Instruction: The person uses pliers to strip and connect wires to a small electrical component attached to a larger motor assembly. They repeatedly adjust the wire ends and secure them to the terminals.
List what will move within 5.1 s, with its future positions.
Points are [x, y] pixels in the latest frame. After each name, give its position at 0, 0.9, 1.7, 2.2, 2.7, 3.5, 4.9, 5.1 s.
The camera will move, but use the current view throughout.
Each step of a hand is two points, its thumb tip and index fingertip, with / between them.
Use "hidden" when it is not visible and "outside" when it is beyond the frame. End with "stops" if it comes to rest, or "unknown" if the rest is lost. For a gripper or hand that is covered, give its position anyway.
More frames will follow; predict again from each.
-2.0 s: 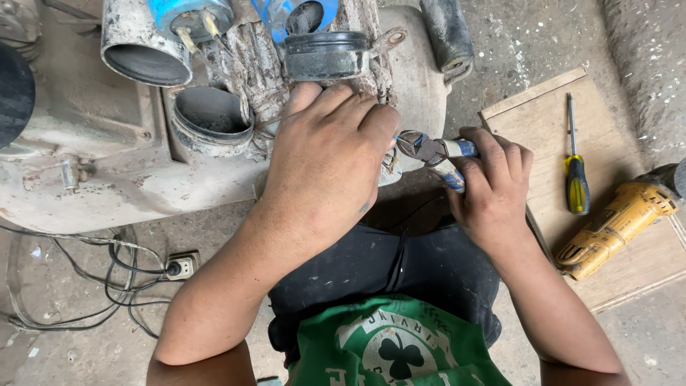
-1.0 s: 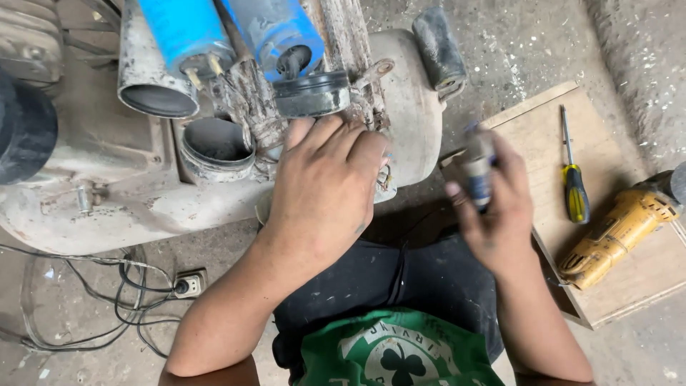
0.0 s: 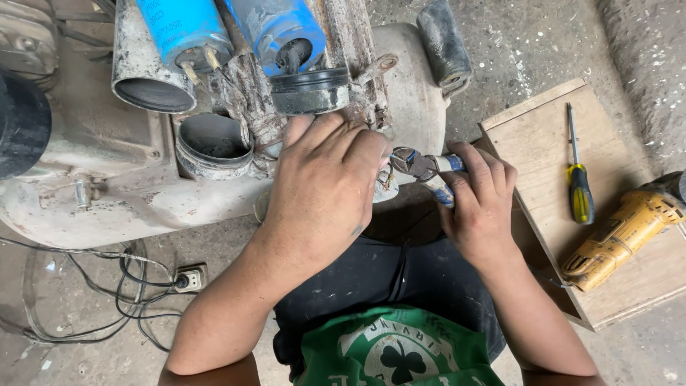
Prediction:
blue-handled cutting pliers: [437, 174] [423, 185] [423, 190] [587, 128] [535, 151] [532, 159] stops
left hand: [375, 154]/[375, 159] [376, 153]/[374, 162] [376, 153]/[374, 162] [356, 147]/[363, 167] [376, 158]/[377, 162] [375, 155]/[379, 156] [366, 151]/[375, 150] [364, 152]/[374, 155]
right hand: [444, 183]/[447, 177] [406, 202]/[423, 179] [411, 211]/[426, 205] [549, 146]/[528, 145] [515, 169]/[541, 170] [395, 162]/[394, 163] [397, 169]/[404, 171] [391, 172]/[397, 164]

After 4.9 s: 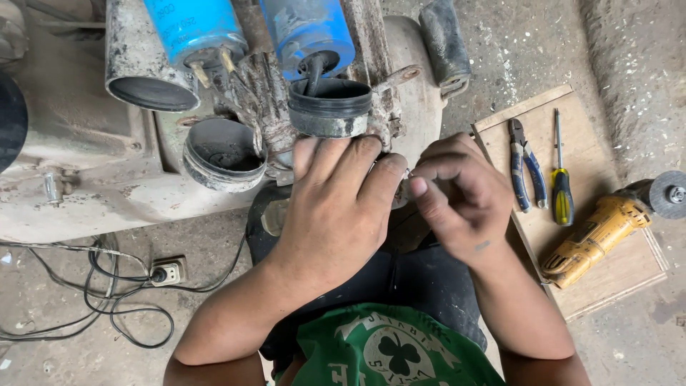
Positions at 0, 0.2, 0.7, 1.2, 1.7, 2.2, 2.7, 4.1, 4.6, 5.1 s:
thin electrical wires: [407, 178] [404, 181] [404, 183] [406, 179] [399, 185] [398, 190] [393, 190] [395, 165] [391, 169] [389, 167]
left hand: [385, 164]/[394, 164] [385, 166]/[394, 170] [388, 166]/[395, 168] [390, 168]/[398, 168] [382, 173]/[395, 170] [383, 174]/[394, 171] [404, 202]/[385, 190] [398, 188]/[404, 185] [393, 187]/[395, 186] [391, 187]/[387, 177]
right hand: [413, 181]/[417, 183] [405, 184]/[412, 176] [408, 185]/[416, 174] [409, 181]/[417, 178] [406, 183]/[413, 181] [434, 173]/[424, 167] [422, 193]/[404, 187] [419, 173]/[409, 167] [409, 170]/[404, 171] [408, 176]/[398, 166]

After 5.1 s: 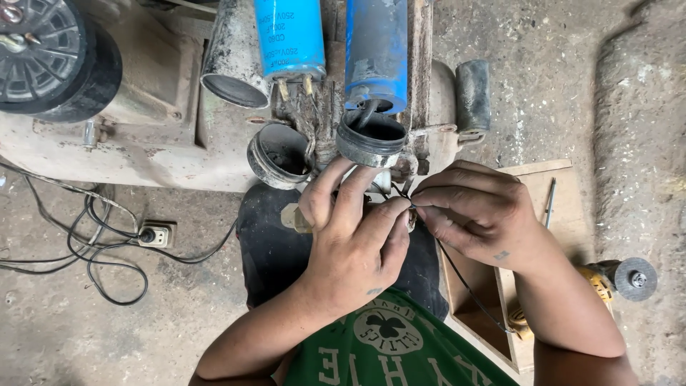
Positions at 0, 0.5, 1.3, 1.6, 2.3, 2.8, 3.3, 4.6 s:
thin electrical wires: [406, 198] [403, 197] [416, 201] [412, 193] [412, 196] [407, 196] [410, 205] [420, 197]
left hand: [404, 215]/[403, 206] [410, 214]/[400, 210] [406, 213]/[403, 211] [413, 208]/[407, 205] [416, 210]/[403, 213] [404, 212]/[393, 225] [407, 224]/[399, 210] [418, 196]/[418, 194]
right hand: [420, 210]/[414, 199] [415, 214]/[410, 199] [434, 189]/[427, 190] [421, 210]/[417, 197] [418, 202]/[420, 214] [428, 201]/[428, 215] [423, 217]/[420, 205] [417, 214]/[426, 204]

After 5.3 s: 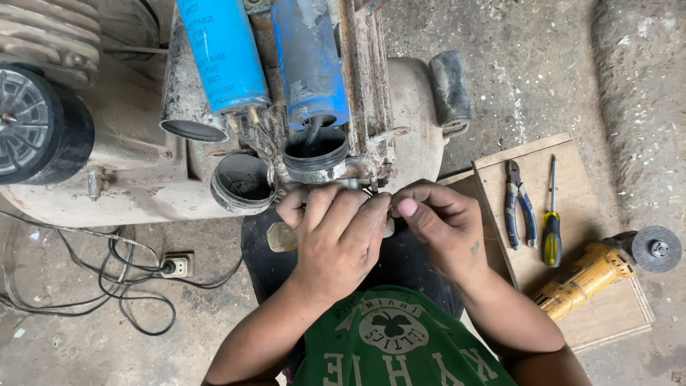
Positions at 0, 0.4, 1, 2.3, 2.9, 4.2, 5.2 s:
thin electrical wires: [386, 197] [388, 198] [372, 200] [374, 200] [383, 208] [392, 210] [381, 211]
left hand: [384, 198]/[385, 200] [385, 206]/[384, 197] [375, 214]/[362, 216] [365, 216]/[358, 221] [369, 227]/[381, 207] [394, 218]/[382, 201] [370, 233]/[377, 225]
right hand: [402, 205]/[394, 206] [393, 207]/[391, 205] [377, 216]/[377, 205] [376, 225]/[377, 213] [395, 226]/[393, 222] [404, 215]/[404, 213] [404, 227]/[404, 201]

